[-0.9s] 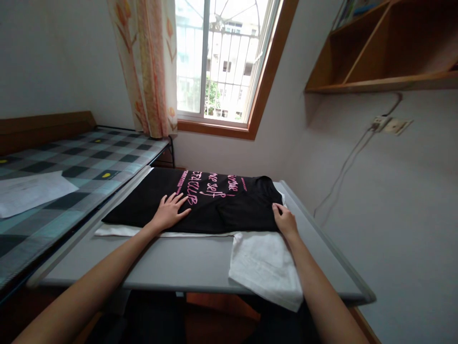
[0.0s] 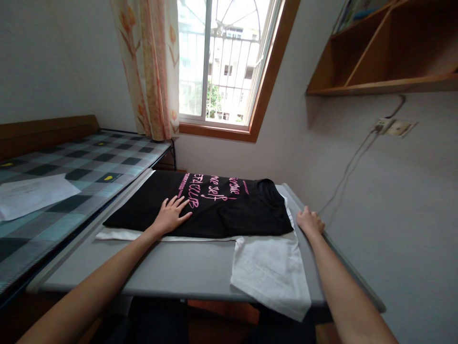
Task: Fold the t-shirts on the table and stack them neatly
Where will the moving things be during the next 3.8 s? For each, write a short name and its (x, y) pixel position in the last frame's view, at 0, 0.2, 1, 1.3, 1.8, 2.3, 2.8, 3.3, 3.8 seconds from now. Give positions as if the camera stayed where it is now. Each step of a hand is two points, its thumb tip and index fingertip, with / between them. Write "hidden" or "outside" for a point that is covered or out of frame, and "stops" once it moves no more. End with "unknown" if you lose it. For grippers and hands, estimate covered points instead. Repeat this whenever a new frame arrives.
left hand: (191, 213)/(190, 201) (191, 213)/(190, 201) (189, 215)/(191, 203) (189, 215)/(190, 204) (189, 215)/(191, 204) (189, 215)/(190, 203) (189, 215)/(191, 204) (196, 218)/(199, 215) (230, 235)/(226, 230)
right hand: (301, 211)/(305, 211) (301, 212)/(306, 210) (301, 212)/(307, 208) (300, 211)/(307, 207) (301, 212)/(307, 208) (302, 211)/(307, 208) (302, 211)/(307, 208) (299, 206)/(301, 203) (246, 232)/(249, 227)

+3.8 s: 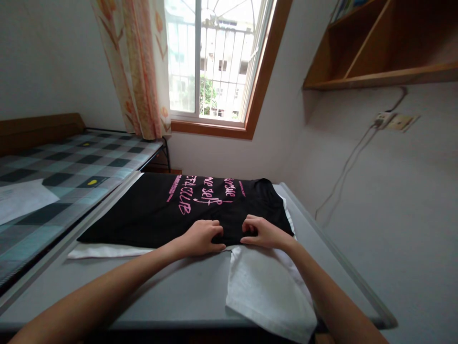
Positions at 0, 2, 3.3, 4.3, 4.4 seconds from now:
black t-shirt with pink lettering: (196, 208) (200, 208) (205, 198) stops
left hand: (224, 246)/(220, 240) (89, 235)/(94, 236) unknown
right hand: (242, 242)/(245, 235) (299, 236)/(294, 235) (276, 200)/(277, 198) (259, 202)/(258, 200) (260, 201)/(258, 200)

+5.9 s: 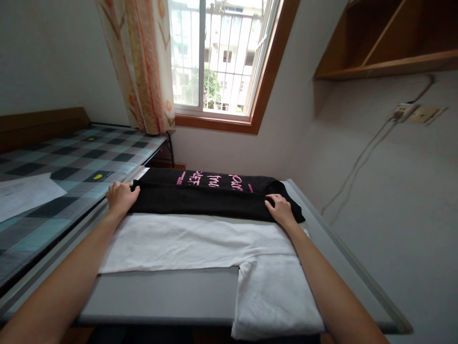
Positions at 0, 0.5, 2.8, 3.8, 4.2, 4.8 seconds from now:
black t-shirt with pink lettering: (208, 195) (207, 195) (209, 195) (207, 195) (207, 196) (203, 204)
white t-shirt: (215, 243) (215, 243) (215, 243) (215, 243) (213, 244) (209, 266)
left hand: (139, 186)/(132, 186) (134, 185)/(126, 190) (168, 196)/(168, 188) (162, 194)/(159, 185) (159, 194)/(156, 183) (150, 207)/(151, 195)

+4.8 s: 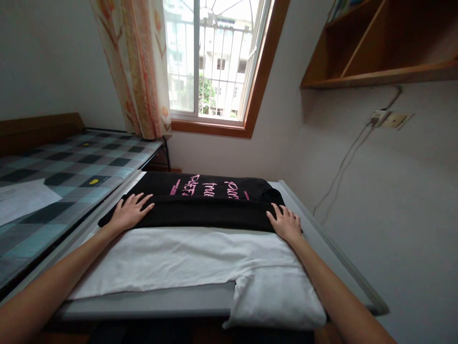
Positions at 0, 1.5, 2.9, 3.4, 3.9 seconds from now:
left hand: (151, 206)/(150, 195) (185, 193)/(181, 196) unknown
right hand: (269, 213)/(274, 204) (278, 204)/(280, 207) (281, 202)/(278, 201) (280, 210)/(279, 212) (272, 205)/(273, 199)

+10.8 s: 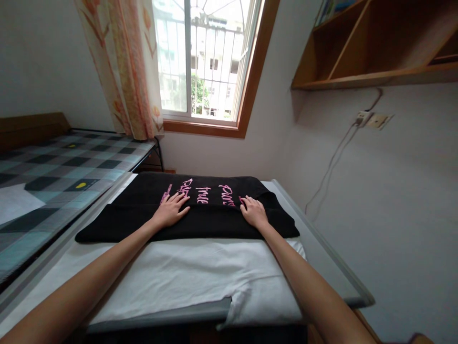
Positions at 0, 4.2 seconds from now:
black t-shirt with pink lettering: (195, 208) (193, 224)
left hand: (190, 208)/(190, 198) (177, 200)/(179, 194)
right hand: (241, 205)/(241, 199) (241, 163)/(238, 159)

